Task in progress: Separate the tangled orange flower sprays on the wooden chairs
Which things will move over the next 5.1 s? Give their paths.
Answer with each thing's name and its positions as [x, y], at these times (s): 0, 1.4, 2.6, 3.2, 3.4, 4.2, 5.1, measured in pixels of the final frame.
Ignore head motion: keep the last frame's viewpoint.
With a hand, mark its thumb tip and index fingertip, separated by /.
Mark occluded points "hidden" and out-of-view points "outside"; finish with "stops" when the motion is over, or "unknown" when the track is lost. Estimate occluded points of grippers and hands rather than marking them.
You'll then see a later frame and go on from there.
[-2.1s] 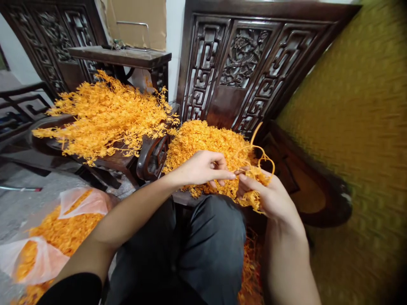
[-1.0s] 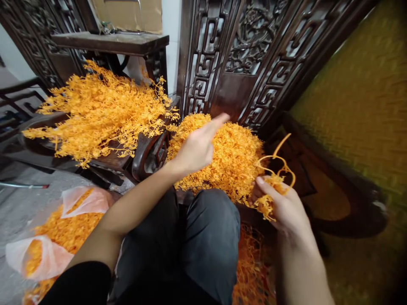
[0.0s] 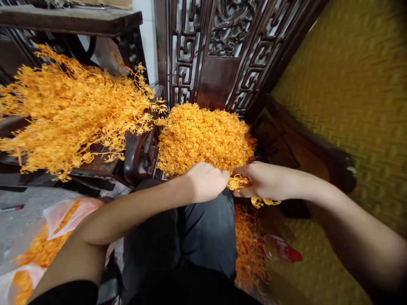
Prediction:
orange plastic flower spray: [242, 183] [202, 148] [198, 143] [196, 140] [194, 145] [193, 143] [192, 147]
left hand: [223, 183]/[221, 180] [196, 155]/[188, 160] [193, 149]/[185, 161] [190, 146]/[184, 159] [191, 147]/[187, 160] [193, 143]/[186, 159] [184, 146]/[181, 160]
right hand: [238, 190]/[241, 182] [219, 117]/[218, 109] [207, 126]/[199, 127] [218, 121]/[214, 112] [201, 137]/[198, 122] [203, 107]/[198, 115] [218, 100]/[215, 104]

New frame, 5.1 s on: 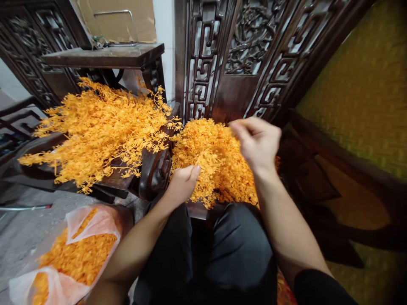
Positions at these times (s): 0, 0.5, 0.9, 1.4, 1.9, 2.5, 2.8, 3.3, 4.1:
orange plastic flower spray: [207, 168] [206, 165] [202, 160] [200, 160] [203, 167] [217, 175] [209, 165] [206, 164] [206, 169]
left hand: [199, 167]/[195, 181] [197, 160]/[194, 174] [193, 154]/[188, 168] [211, 167]/[206, 171] [215, 177]/[202, 178] [209, 169]/[203, 187] [205, 159]/[195, 174] [203, 155]/[194, 173] [199, 166]/[192, 182]
right hand: [237, 124]/[233, 127] [233, 145]/[229, 138] [231, 149]/[234, 145] [230, 142]/[229, 134] [207, 161]/[204, 141] [243, 131]/[239, 133] [228, 141]/[228, 139] [223, 146]/[218, 134] [244, 136]/[241, 150]

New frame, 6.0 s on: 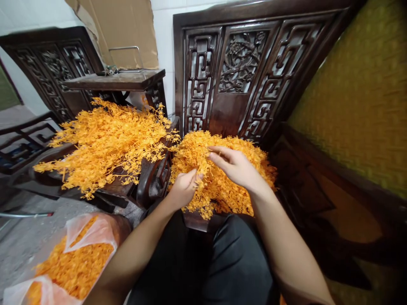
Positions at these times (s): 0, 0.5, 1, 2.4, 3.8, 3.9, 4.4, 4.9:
orange plastic flower spray: [202, 173] [205, 175] [205, 176] [196, 179] [208, 193] [215, 197] [296, 213] [322, 282]
right hand: [211, 154]/[207, 151] [231, 144]/[234, 143] [227, 147]/[225, 143] [208, 177]/[211, 180] [202, 188]/[199, 190] [214, 185]/[207, 188] [272, 205]/[258, 211] [337, 294]/[326, 300]

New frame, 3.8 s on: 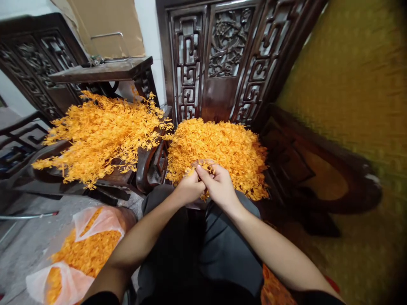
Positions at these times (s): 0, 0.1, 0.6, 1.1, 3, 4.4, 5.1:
orange plastic flower spray: [202, 171] [209, 174] [276, 176] [303, 236] hidden hidden hidden
orange plastic flower spray: hidden hidden hidden hidden [115, 92] [207, 176] [219, 163]
left hand: [213, 177]/[214, 173] [219, 181]/[221, 170] [250, 185]/[225, 180] [266, 147]/[239, 145] [109, 108]/[94, 77] [230, 157]/[223, 166] [193, 153]/[189, 157]
right hand: [196, 166]/[194, 170] [206, 162]/[201, 167] [256, 172]/[246, 181] [314, 242]/[306, 249] [106, 101]/[109, 101] [242, 170]/[252, 119] [246, 163]/[258, 170]

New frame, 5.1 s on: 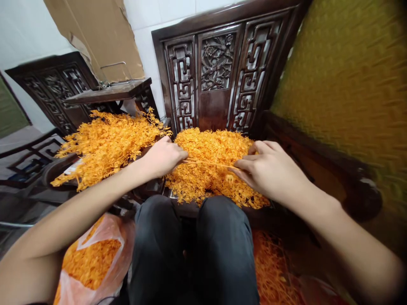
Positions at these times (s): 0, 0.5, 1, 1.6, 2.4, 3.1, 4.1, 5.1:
orange plastic flower spray: [207, 169] [206, 173] [202, 173] [204, 163] [196, 170] [237, 182] [204, 162] [205, 167]
left hand: [182, 161]/[179, 165] [179, 174]/[170, 172] [167, 156]/[167, 159] [198, 163]/[199, 160] [193, 137]/[195, 149] [207, 177]/[227, 167] [200, 162]/[196, 177] [198, 158]/[197, 169]
right hand: [231, 169]/[244, 175] [253, 174]/[242, 175] [234, 181]/[237, 181] [202, 157]/[197, 156] [187, 185]/[186, 183] [222, 171]/[227, 173] [207, 159]/[200, 141] [230, 129]/[229, 129]

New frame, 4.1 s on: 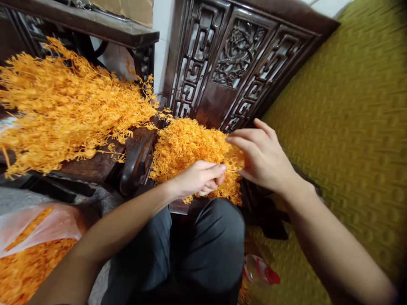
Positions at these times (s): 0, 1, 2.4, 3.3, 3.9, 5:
orange plastic flower spray: [230, 166] [212, 167] [203, 163] [211, 167] stops
left hand: [229, 166]/[217, 182] [206, 155]/[201, 167] [197, 148]/[192, 159] [207, 157]/[198, 166] [206, 151]/[196, 163] [211, 150]/[193, 161]
right hand: [229, 162]/[226, 140] [236, 131]/[231, 130] [219, 137]/[221, 132] [209, 156]/[203, 152] [225, 132]/[220, 139] [244, 123]/[238, 140]

